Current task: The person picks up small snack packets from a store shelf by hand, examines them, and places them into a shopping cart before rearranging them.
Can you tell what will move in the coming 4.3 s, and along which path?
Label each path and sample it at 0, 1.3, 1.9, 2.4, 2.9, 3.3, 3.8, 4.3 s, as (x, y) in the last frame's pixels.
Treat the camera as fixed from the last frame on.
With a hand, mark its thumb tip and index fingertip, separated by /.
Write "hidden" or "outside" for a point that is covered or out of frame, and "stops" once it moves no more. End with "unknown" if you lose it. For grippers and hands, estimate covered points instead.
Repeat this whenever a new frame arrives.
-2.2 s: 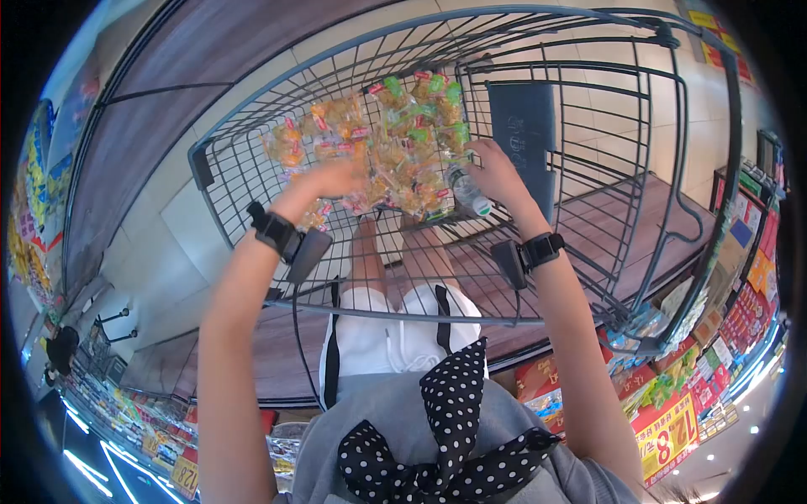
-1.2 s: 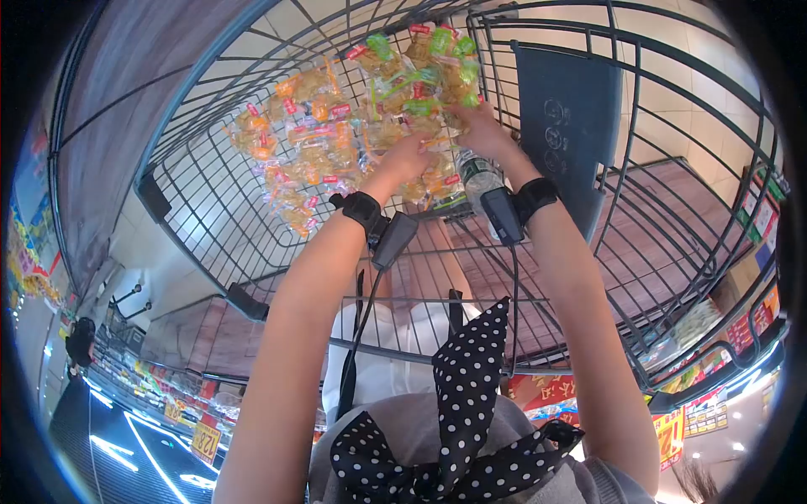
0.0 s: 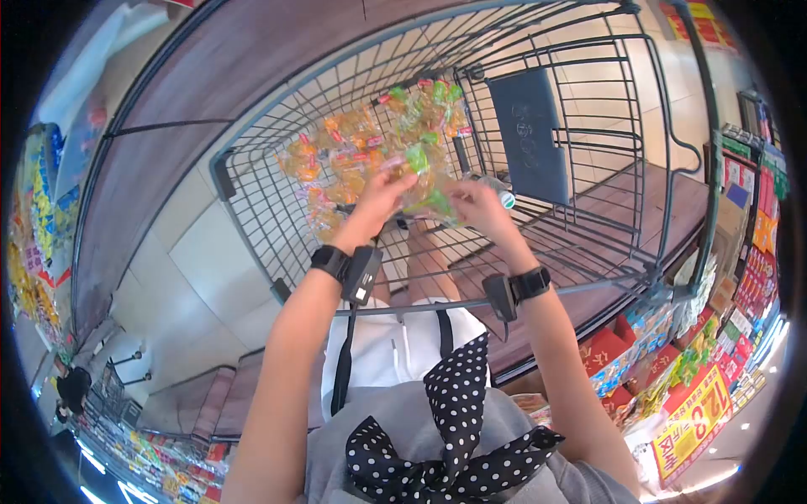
green-topped clear snack packet: (412, 173) (516, 439) (475, 463) (507, 458) (513, 477) (513, 454) (512, 447) (514, 454)
green-topped clear snack packet: (439, 202) (495, 446) (450, 469) (389, 453) (475, 485) (469, 462) (478, 453) (482, 456)
left hand: (413, 178)/(410, 165) (534, 446)/(518, 441) (472, 469)/(478, 458) (513, 464)/(513, 455) (520, 480)/(514, 474) (507, 455)/(511, 460) (504, 447)/(506, 452) (506, 456)/(509, 459)
right hand: (453, 203)/(445, 196) (503, 457)/(504, 444) (464, 473)/(460, 465) (406, 447)/(403, 442) (490, 484)/(489, 476) (466, 470)/(461, 466) (475, 461)/(469, 457) (479, 469)/(471, 466)

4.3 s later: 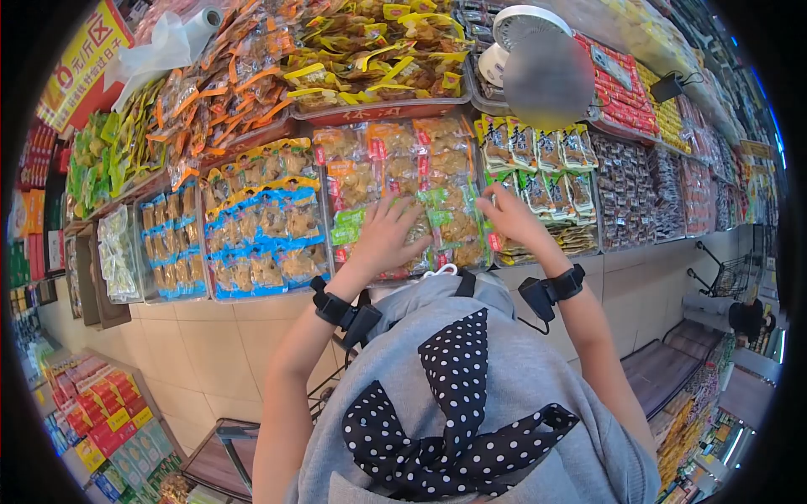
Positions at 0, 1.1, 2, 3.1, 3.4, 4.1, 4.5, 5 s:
green-topped clear snack packet: (409, 220) (412, 225) (360, 232) (363, 233) (359, 233) (359, 233) (359, 233) hidden
green-topped clear snack packet: (460, 220) (455, 218) (457, 203) (454, 214) (456, 213) (456, 213) (456, 213) hidden
left hand: (426, 240)/(420, 205) (434, 228)/(429, 219) (363, 229)/(357, 204) (405, 263)/(408, 218) (407, 263)/(408, 218) (409, 288)/(389, 246) (414, 341)/(378, 324) (445, 420)/(427, 421)
right hand: (478, 205)/(486, 197) (443, 229)/(441, 219) (473, 195)/(467, 187) (466, 242)/(452, 211) (467, 245)/(453, 213) (473, 274)/(456, 229) (450, 322)/(425, 306) (448, 411)/(428, 418)

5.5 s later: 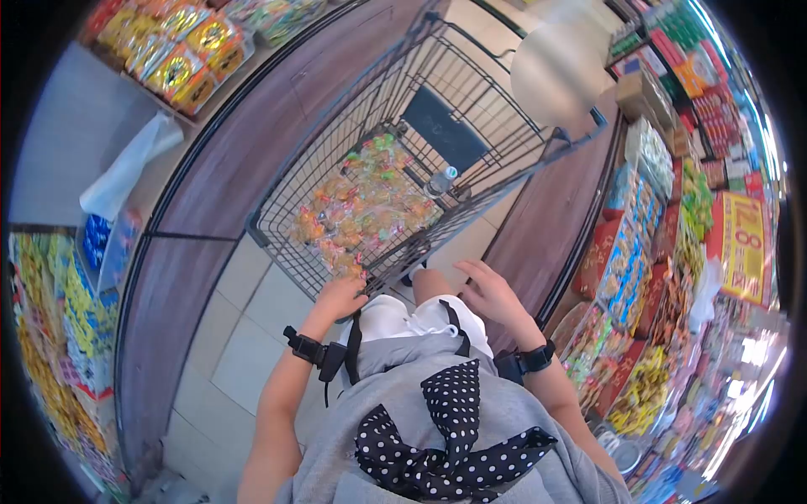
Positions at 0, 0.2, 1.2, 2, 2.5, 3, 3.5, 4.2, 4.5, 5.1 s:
grey wire shopping cart: (391, 176) (379, 171) (396, 182) (396, 182) (396, 182) (396, 182) (396, 182) (396, 182) (396, 182) (457, 149)
green-topped clear snack packet: hidden hidden hidden (393, 219) (401, 219) (501, 285) (584, 329) (582, 404) (581, 388) (579, 389)
green-topped clear snack packet: hidden hidden hidden hidden (387, 233) hidden hidden (587, 353) (584, 344) (582, 349)
left hand: (365, 300)/(363, 285) (359, 286)/(356, 277) (383, 221)/(360, 207) (382, 228)/(376, 229) (380, 216)/(372, 213) (483, 290)/(483, 280) (574, 339)/(580, 331) (591, 366)/(606, 363) (585, 363)/(601, 358) (554, 203)/(557, 173)
right hand: (465, 289)/(457, 265) (459, 240)/(449, 217) (387, 209)/(385, 205) (397, 214)/(396, 212) (407, 183)/(403, 193) (504, 302)/(501, 293) (584, 352)/(582, 341) (577, 417)/(578, 414) (579, 401)/(581, 398) (586, 404)/(595, 399)

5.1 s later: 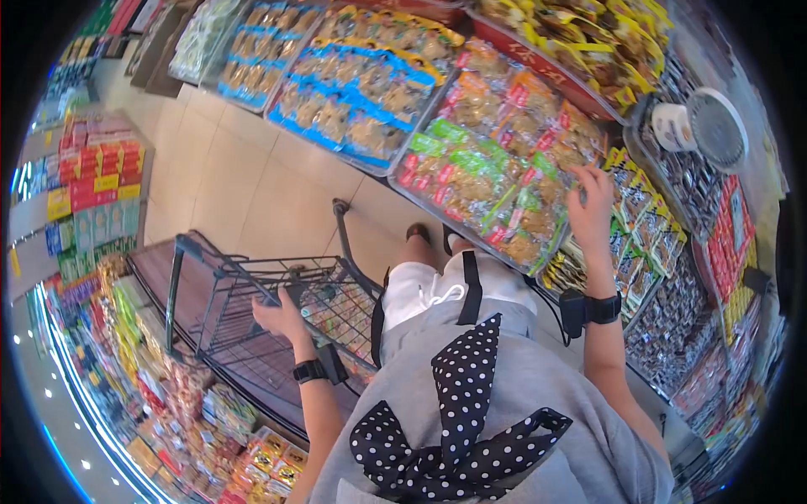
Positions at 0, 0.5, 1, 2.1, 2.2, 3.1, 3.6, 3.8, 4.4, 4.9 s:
grey wire shopping cart: (284, 315) (277, 306) (265, 279) (254, 234) stops
green-topped clear snack packet: (546, 186) (546, 186) (546, 186) (546, 186) (546, 186) (549, 186) (557, 177) (565, 182) (561, 189) (580, 207)
green-topped clear snack packet: (474, 179) (474, 179) (474, 179) (474, 179) (474, 179) (474, 179) (474, 177) (468, 182) (464, 193) (446, 165)
left hand: (281, 289)/(253, 298) (290, 294)/(299, 300) (262, 231)/(258, 239) (482, 183)/(490, 137) (479, 192)/(486, 147) (479, 224)/(493, 169) (465, 206)/(468, 153) (456, 201)/(463, 144) (452, 208)/(479, 152) (443, 190)/(461, 139)
right hand: (576, 191)/(573, 168) (560, 202)/(565, 181) (559, 211)/(566, 192) (483, 213)/(501, 159) (474, 221)/(487, 164) (543, 205)/(551, 173) (548, 198)/(560, 168) (555, 202)/(569, 173) (543, 202)/(555, 164) (561, 220)/(578, 179)

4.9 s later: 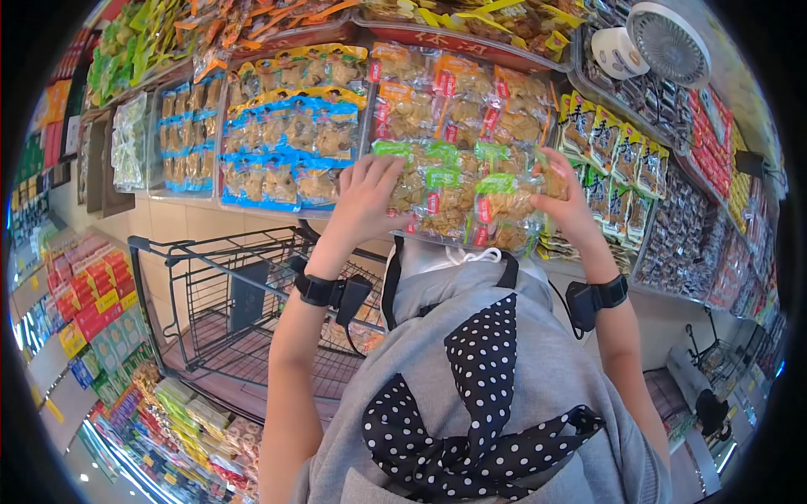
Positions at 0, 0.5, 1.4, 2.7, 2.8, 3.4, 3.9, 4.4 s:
green-topped clear snack packet: (547, 180) (554, 183) (491, 181) (513, 170) stops
green-topped clear snack packet: (401, 186) (406, 181) (390, 199) (390, 203) (390, 203) hidden hidden hidden
left hand: (407, 215)/(403, 161) (403, 198)/(414, 161) (393, 236)/(402, 189) (392, 233)/(398, 179) (383, 230)/(386, 181) (403, 212)/(391, 170) (426, 209)/(422, 165) (436, 207)/(426, 162)
right hand: (533, 201)/(536, 152) (539, 200)/(548, 155) (474, 208)/(477, 155) (474, 239)/(463, 204) (473, 239)/(463, 204) (518, 207)/(518, 175) (506, 189)/(509, 150) (505, 184)/(512, 149)

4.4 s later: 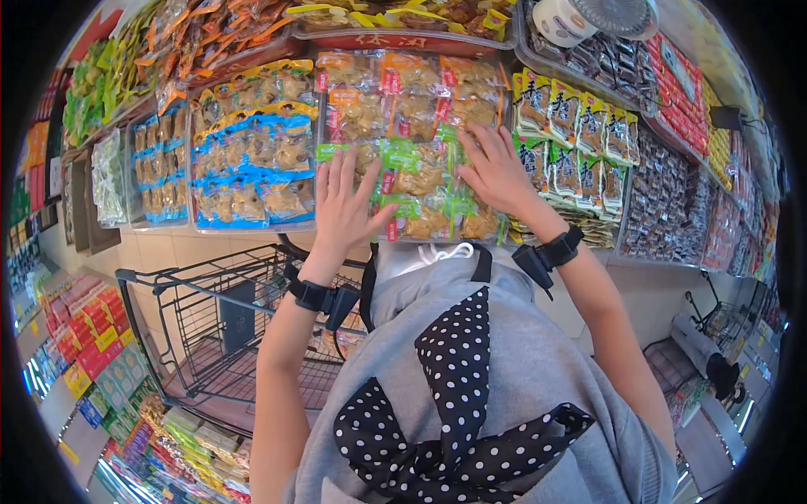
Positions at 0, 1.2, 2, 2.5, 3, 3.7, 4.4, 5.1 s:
grey wire shopping cart: (248, 321) (248, 321) (288, 347) (288, 335) (297, 337) (306, 320) stops
left hand: (395, 205)/(378, 161) (319, 286)/(298, 272) (367, 346)/(360, 342) (363, 335)/(358, 330) (374, 342)/(364, 334) (389, 402)/(390, 394) (317, 350)/(314, 346) (330, 317)/(332, 315)
right hand: (463, 172)/(464, 136) (434, 236)/(412, 212) (351, 198)/(350, 185) (506, 211)/(498, 203) (455, 267)/(434, 264) (296, 408)/(292, 411) (287, 339)/(286, 335) (314, 313)/(304, 311)

